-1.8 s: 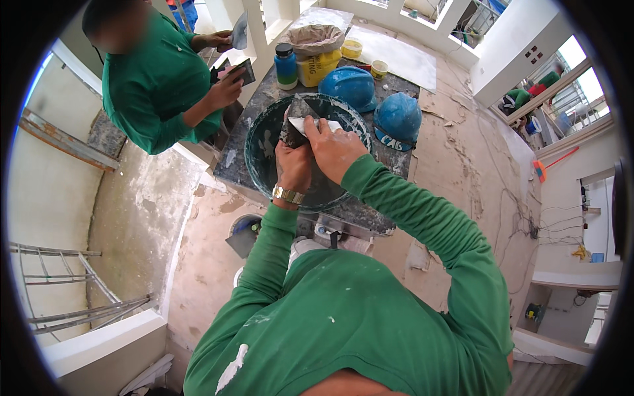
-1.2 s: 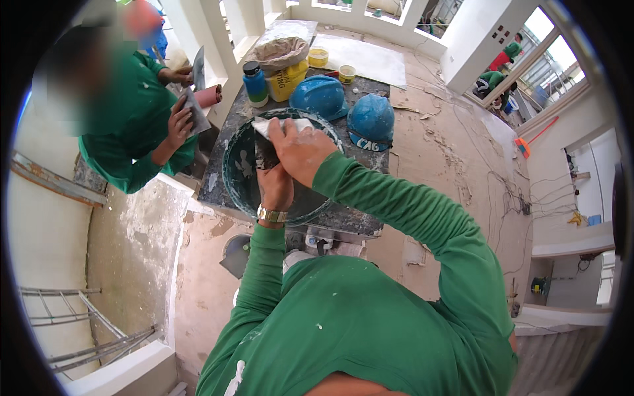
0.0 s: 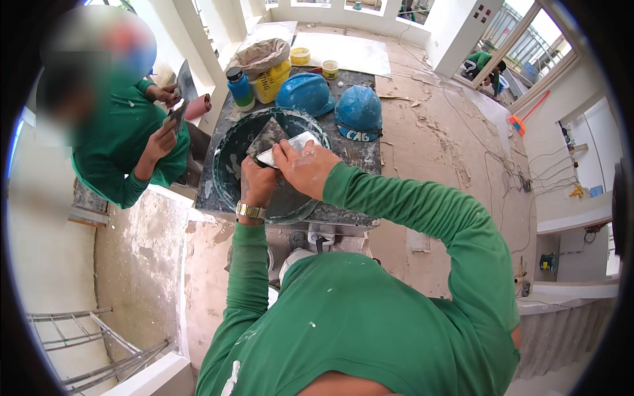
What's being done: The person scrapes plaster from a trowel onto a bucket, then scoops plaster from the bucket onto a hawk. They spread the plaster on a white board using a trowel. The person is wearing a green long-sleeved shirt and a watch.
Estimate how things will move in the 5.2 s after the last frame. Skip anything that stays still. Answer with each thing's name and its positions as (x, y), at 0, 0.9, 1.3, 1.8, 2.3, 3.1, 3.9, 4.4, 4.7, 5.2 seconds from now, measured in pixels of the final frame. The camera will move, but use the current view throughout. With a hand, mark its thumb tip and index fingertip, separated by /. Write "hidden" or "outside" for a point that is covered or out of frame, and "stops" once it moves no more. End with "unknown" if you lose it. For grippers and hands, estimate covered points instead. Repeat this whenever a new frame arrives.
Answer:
putty knife with red handle: (289, 149) (286, 149) (301, 127) (284, 118) (277, 124) (275, 128) (274, 138) (287, 117) (285, 124) (292, 127)
dark rectangular scraper blade: (267, 140) (275, 141) (270, 138) (258, 135) (252, 136) (257, 143) (237, 130) (253, 127) (253, 129) (275, 141)
left hand: (284, 159)/(282, 145) (293, 157)/(288, 143) (287, 155)/(283, 138) (278, 145)/(273, 132) (275, 141)/(269, 129) (277, 151)/(273, 137) (220, 149)/(250, 132) (264, 149)/(244, 134) (274, 151)/(236, 134) (281, 154)/(271, 133)
right hand: (292, 162)/(281, 140) (294, 161)/(280, 138) (300, 150)/(288, 128) (287, 140)/(278, 116) (280, 138)/(273, 118) (281, 145)/(269, 124) (282, 160)/(265, 135) (289, 138)/(280, 111) (284, 148)/(275, 120) (289, 114)/(283, 111)

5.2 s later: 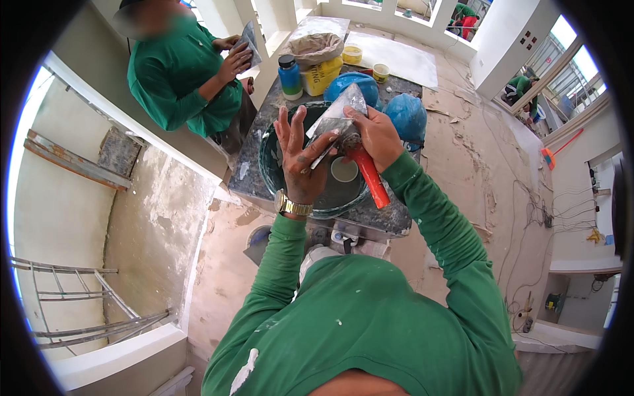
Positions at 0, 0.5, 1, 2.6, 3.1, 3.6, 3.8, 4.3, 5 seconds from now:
putty knife with red handle: (351, 124) (364, 116) (342, 106) (335, 139) (337, 137) (337, 128) (333, 124) (317, 147) (319, 135)
dark rectangular scraper blade: (333, 135) (330, 130) (316, 121) (312, 127) (314, 127) (314, 131) (314, 135) (308, 129) (307, 124)
left hand: (338, 149)/(332, 126) (318, 138)/(309, 126) (322, 138)/(319, 125) (331, 159)/(336, 147) (333, 157)/(337, 154) (333, 156)/(337, 142) (333, 155)/(333, 135) (327, 156)/(303, 122) (328, 148)/(321, 126)
right hand: (350, 111)/(343, 107) (363, 110)/(357, 106) (344, 133)/(342, 105) (348, 155)/(330, 134) (354, 151)/(334, 128) (346, 154)/(328, 130) (342, 151)/(325, 128) (335, 156)/(320, 136) (337, 138)/(324, 120)

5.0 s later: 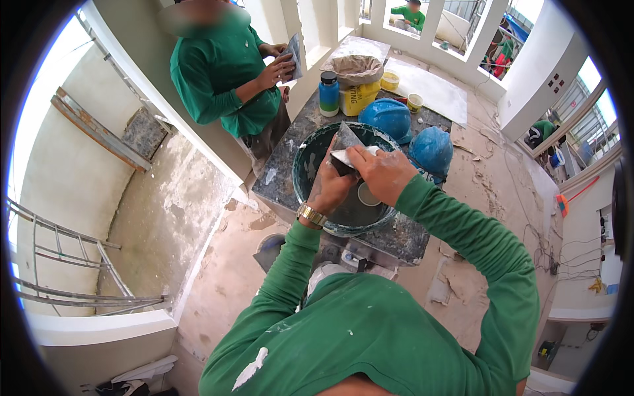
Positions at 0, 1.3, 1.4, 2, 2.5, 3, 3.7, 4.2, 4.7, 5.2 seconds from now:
putty knife with red handle: (356, 155) (361, 153) (361, 157) (370, 170) (469, 257) (463, 352) (503, 287) (351, 173) (364, 167) (380, 161)
dark rectangular scraper blade: (346, 144) (344, 138) (347, 139) (350, 138) hidden hidden (348, 185) (328, 193) (343, 192) (337, 215)
left hand: (363, 170)/(359, 148) (356, 174)/(358, 149) (345, 171)/(350, 148) (318, 134)/(345, 131) (333, 195)/(331, 186) (312, 191)/(310, 186) (340, 186)/(339, 175) (332, 202)/(331, 195) (338, 197)/(336, 191) (330, 204)/(328, 202)
right hand: (372, 162)/(363, 142) (370, 172)/(361, 147) (369, 173)/(360, 147) (380, 186)/(371, 162) (477, 247)/(474, 242) (472, 350)/(473, 347) (509, 286)/(506, 285) (345, 176)/(351, 175) (353, 207)/(352, 204) (403, 169)/(403, 163)

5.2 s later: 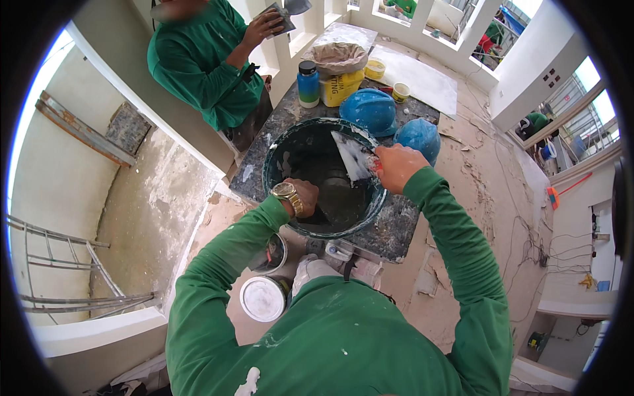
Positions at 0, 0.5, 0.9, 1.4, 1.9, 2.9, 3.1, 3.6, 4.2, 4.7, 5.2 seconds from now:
putty knife with red handle: (360, 160) (409, 191) (368, 177) (355, 178) (358, 187) (366, 170) (365, 171) (440, 221) outside hidden hidden
dark rectangular scraper blade: (315, 215) (331, 194) (346, 175) (340, 165) (318, 166) (352, 175) (353, 177) (383, 220) (420, 314) (450, 318) (412, 275)
left hand: (308, 205)/(306, 201) (314, 200)/(313, 194) (335, 187)/(337, 164) (338, 187)/(337, 163) (316, 167)/(318, 148) (350, 194)/(358, 170) (349, 191)/(360, 170) (378, 227)/(385, 218) (419, 313)/(417, 306) (452, 318)/(447, 315) (414, 278)/(407, 275)
right hand: (385, 169)/(386, 162) (408, 214)/(409, 215) (367, 200)/(369, 200) (357, 206)/(359, 208) (365, 212)/(361, 203) (365, 212)/(372, 204) (363, 213)/(371, 205) (424, 246)/(429, 246) (317, 392)/(314, 392) (334, 385)/(331, 387) (408, 387)/(405, 388)

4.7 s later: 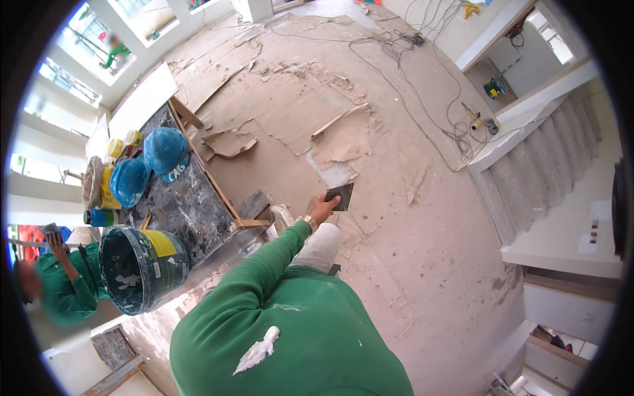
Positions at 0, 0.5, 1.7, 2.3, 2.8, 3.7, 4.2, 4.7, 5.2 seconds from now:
putty knife with red handle: hidden hidden (329, 32) (209, 16) (156, 41) (102, 96) (118, 113) (117, 117) (119, 119)
dark rectangular scraper blade: (340, 197) (287, 203) (250, 90) (217, 20) (157, 34) (108, 92) (93, 131) (105, 139) (104, 140)
left hand: (339, 197)/(337, 197) (290, 204)/(286, 208) (249, 88)/(248, 95) (215, 20)/(215, 23) (157, 35)/(160, 35) (105, 89)/(106, 90) (113, 113)/(117, 110) (113, 118)/(117, 117) (115, 119)/(117, 118)
right hand: (366, 325)/(366, 328) (426, 256)/(425, 260) (329, 33)/(332, 35) (213, 13)/(211, 15) (159, 33)/(159, 37) (107, 92)/(108, 94) (94, 127)/(93, 131) (106, 135)/(107, 139) (105, 138)/(107, 139)

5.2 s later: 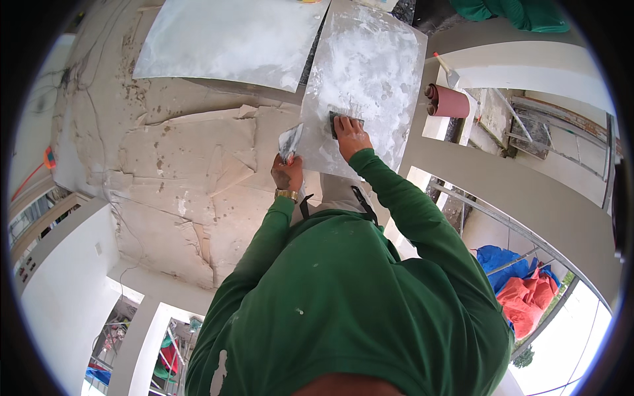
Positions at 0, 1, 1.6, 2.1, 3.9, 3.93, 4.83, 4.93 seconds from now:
putty knife with red handle: (289, 146) (296, 144) (298, 143) (297, 139) (301, 230) (304, 239) (323, 245) (326, 240)
dark rectangular scraper blade: (345, 124) (334, 122) (327, 114) (340, 166) (411, 46) (406, 50) (403, 71) (406, 70)
left hand: (296, 157)/(291, 158) (301, 155)/(295, 154) (301, 156)/(296, 149) (303, 154)/(295, 153) (311, 229)/(297, 228) (315, 238)/(300, 238) (334, 247)/(324, 248) (337, 241)/(325, 242)
right hand: (341, 129)/(338, 112) (333, 127)/(324, 111) (329, 115)/(319, 100) (339, 164)/(331, 149) (408, 44)/(410, 34) (404, 47)/(405, 36) (404, 67)/(406, 57) (404, 68)/(404, 58)

